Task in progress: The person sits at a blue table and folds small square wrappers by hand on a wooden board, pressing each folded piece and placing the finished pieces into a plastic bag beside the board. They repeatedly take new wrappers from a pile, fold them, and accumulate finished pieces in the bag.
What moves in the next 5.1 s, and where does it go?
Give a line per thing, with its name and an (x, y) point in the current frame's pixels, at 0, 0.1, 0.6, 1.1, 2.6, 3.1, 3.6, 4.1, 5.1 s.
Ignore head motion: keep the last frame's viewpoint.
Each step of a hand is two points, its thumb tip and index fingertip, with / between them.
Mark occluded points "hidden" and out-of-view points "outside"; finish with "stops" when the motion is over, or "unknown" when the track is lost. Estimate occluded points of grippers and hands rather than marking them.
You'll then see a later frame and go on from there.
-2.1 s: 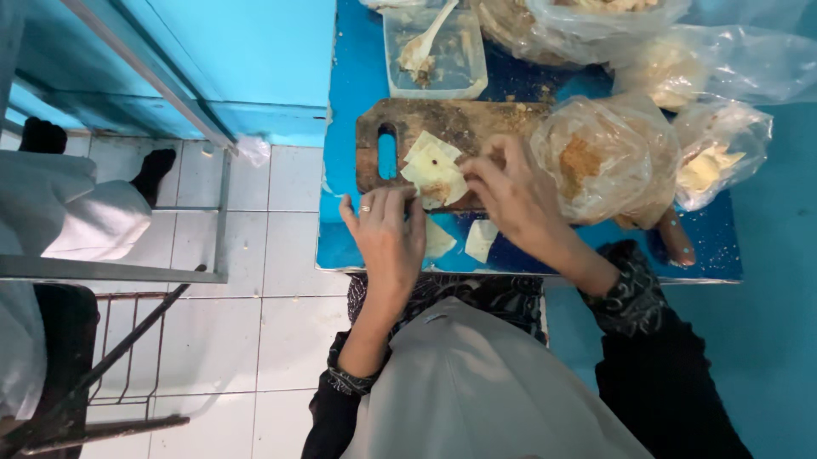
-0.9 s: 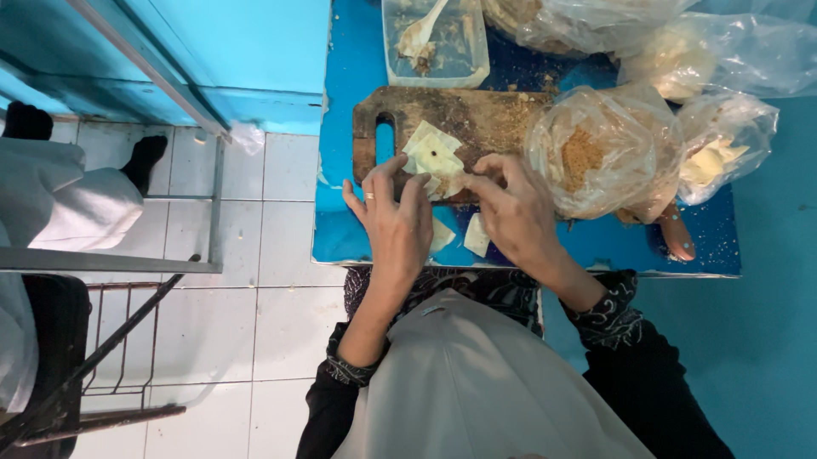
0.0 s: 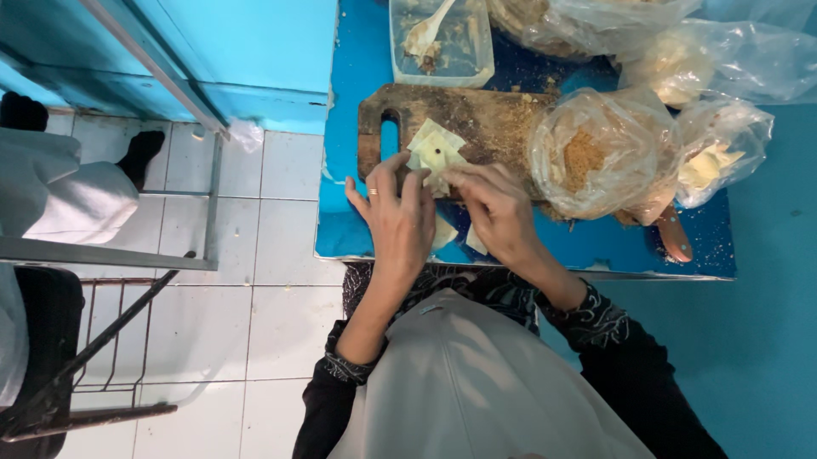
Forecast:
pale yellow wrapper with dark spot: (437, 167) (435, 167) (440, 166) (438, 161) (439, 149) (443, 146) (437, 143) (442, 142) (434, 141)
left hand: (425, 194)/(425, 179) (425, 191)/(424, 181) (428, 187)/(422, 185) (428, 181)/(422, 172) (430, 173)/(433, 149) (428, 156)/(423, 144) (429, 156)/(428, 135) (430, 162)/(429, 165) (432, 151)/(426, 142)
right hand: (462, 188)/(447, 170) (457, 189)/(441, 176) (446, 201)/(452, 180) (441, 175)/(450, 160) (450, 157)/(460, 152) (451, 162)/(459, 151) (449, 147)/(459, 139) (478, 132)/(461, 101) (443, 146)/(451, 138)

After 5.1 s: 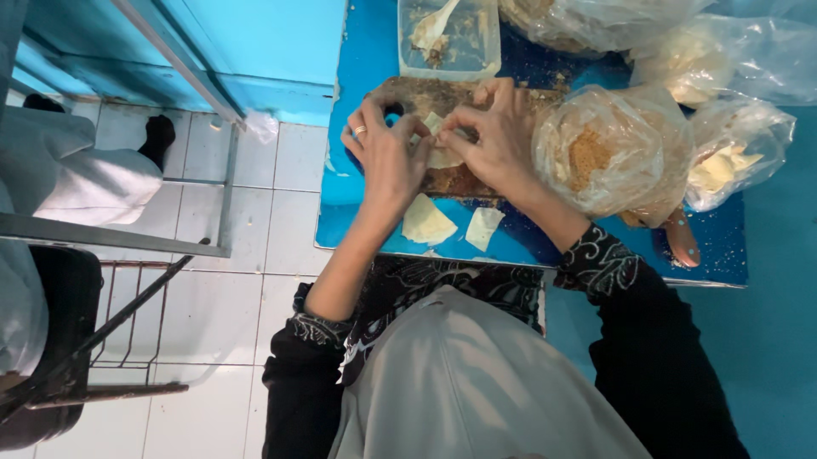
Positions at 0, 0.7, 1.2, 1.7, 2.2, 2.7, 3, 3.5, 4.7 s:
small rolled pale wrapper: hidden hidden hidden hidden hidden hidden hidden outside (532, 222)
left hand: (430, 145)/(423, 136) (428, 160)/(404, 132) (435, 163)/(412, 142) (435, 148)/(417, 142) (431, 150)/(415, 144) (428, 155)/(414, 149) (429, 156)/(416, 153) (432, 155)/(416, 141) (516, 208)/(520, 212)
right hand: (442, 141)/(450, 133) (443, 120)/(454, 107) unknown

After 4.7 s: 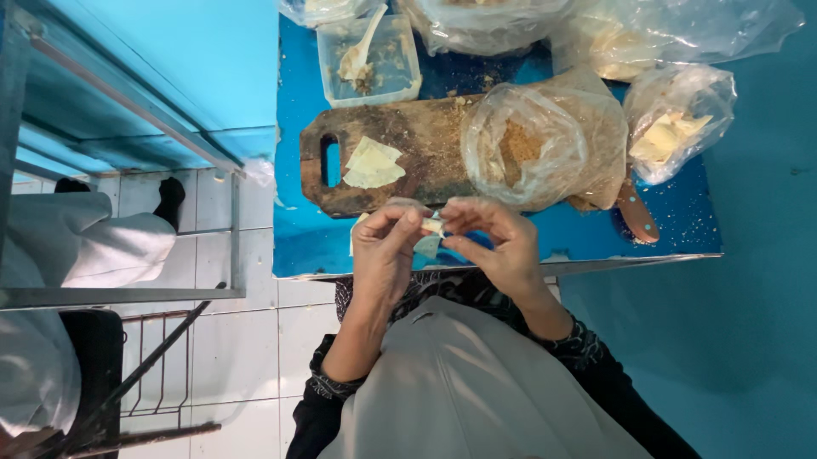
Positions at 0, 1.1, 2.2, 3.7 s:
small rolled pale wrapper: (431, 226) (425, 239) (420, 239) (437, 243)
left hand: (415, 215)/(419, 218) (419, 236)/(419, 225) (428, 244)/(423, 230) (445, 251)/(441, 239)
right hand: (446, 242)/(452, 206) (450, 248)/(442, 231) (447, 237)/(440, 228) (463, 244)/(461, 235)

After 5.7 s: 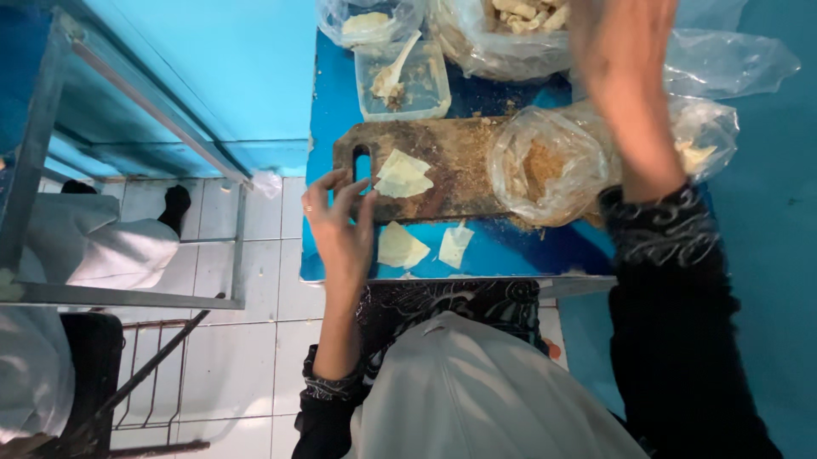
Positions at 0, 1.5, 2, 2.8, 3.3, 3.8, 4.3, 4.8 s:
left hand: (373, 195)/(366, 182) (380, 188)/(374, 184) (385, 181)/(386, 169) (383, 191)/(380, 178) (377, 202)/(375, 200) (390, 186)/(378, 180) (381, 182)/(378, 177) (381, 182)/(380, 171)
right hand: (568, 30)/(572, 21) (394, 195)/(398, 173) (419, 185)/(428, 178) (407, 186)/(411, 180) (405, 191)/(400, 180) (402, 183)/(407, 170) (406, 180)/(410, 171) (403, 176)/(403, 165)

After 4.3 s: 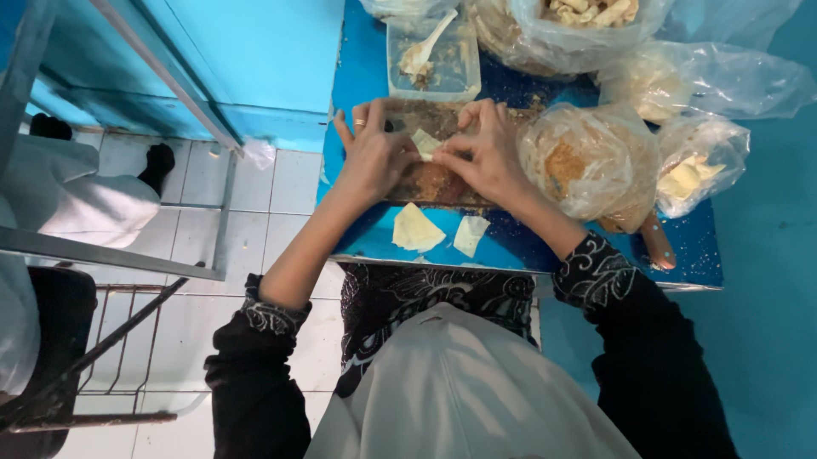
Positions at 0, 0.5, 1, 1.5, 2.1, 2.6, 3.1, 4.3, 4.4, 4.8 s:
pale yellow square wrapper: (426, 148) (427, 148) (426, 142) (425, 140) (421, 130) (444, 123) hidden hidden hidden hidden
small torn pale wrapper: hidden hidden hidden hidden (427, 148) (427, 148) (440, 151) (432, 176) (432, 174) (423, 161)
left hand: (412, 160)/(410, 154) (411, 160)/(413, 149) (417, 154)/(415, 142) (415, 144)/(413, 132) (414, 156)/(399, 113) (416, 157)/(403, 134) (420, 141)/(423, 131) (415, 171)/(410, 155) (414, 170)/(410, 155) (403, 172)/(405, 157)
right hand: (439, 161)/(444, 152) (436, 156)/(437, 145) (437, 154)/(440, 143) (434, 147)/(439, 138) (424, 114)/(445, 111) (450, 123)/(458, 111) unknown

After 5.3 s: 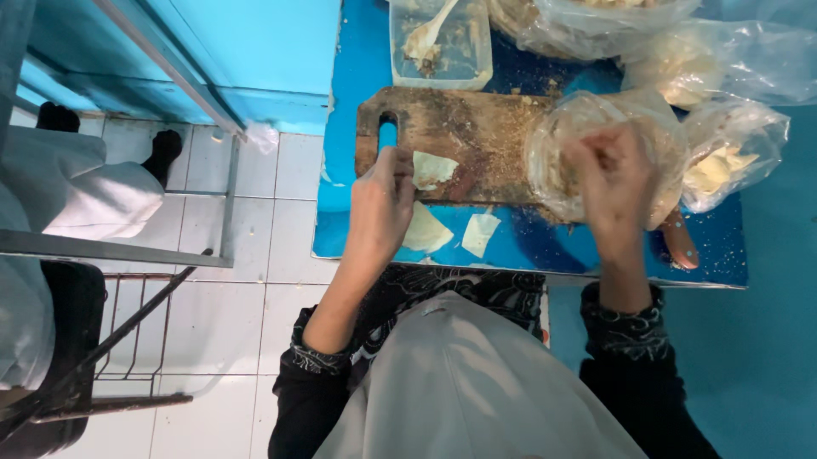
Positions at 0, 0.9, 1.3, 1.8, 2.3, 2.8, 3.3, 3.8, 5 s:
small torn pale wrapper: (431, 170) (427, 170) (435, 170) (428, 166) (425, 166) (423, 164) (425, 155) (427, 156) (422, 146)
left hand: (407, 175)/(406, 160) (408, 176)/(405, 160) (424, 175)/(419, 158) (423, 174)/(417, 165) (412, 192)/(414, 179) (417, 174)/(418, 170) (413, 170)/(412, 153) (412, 166)/(416, 151) (331, 198)/(314, 173)
right hand: (564, 146)/(579, 144) (437, 169)/(442, 157) (447, 172)/(458, 164) (441, 166)/(443, 155) (440, 193)/(436, 173) (429, 176)/(437, 162) (432, 167)/(440, 156) (434, 170)/(442, 161) (424, 148)/(438, 138)

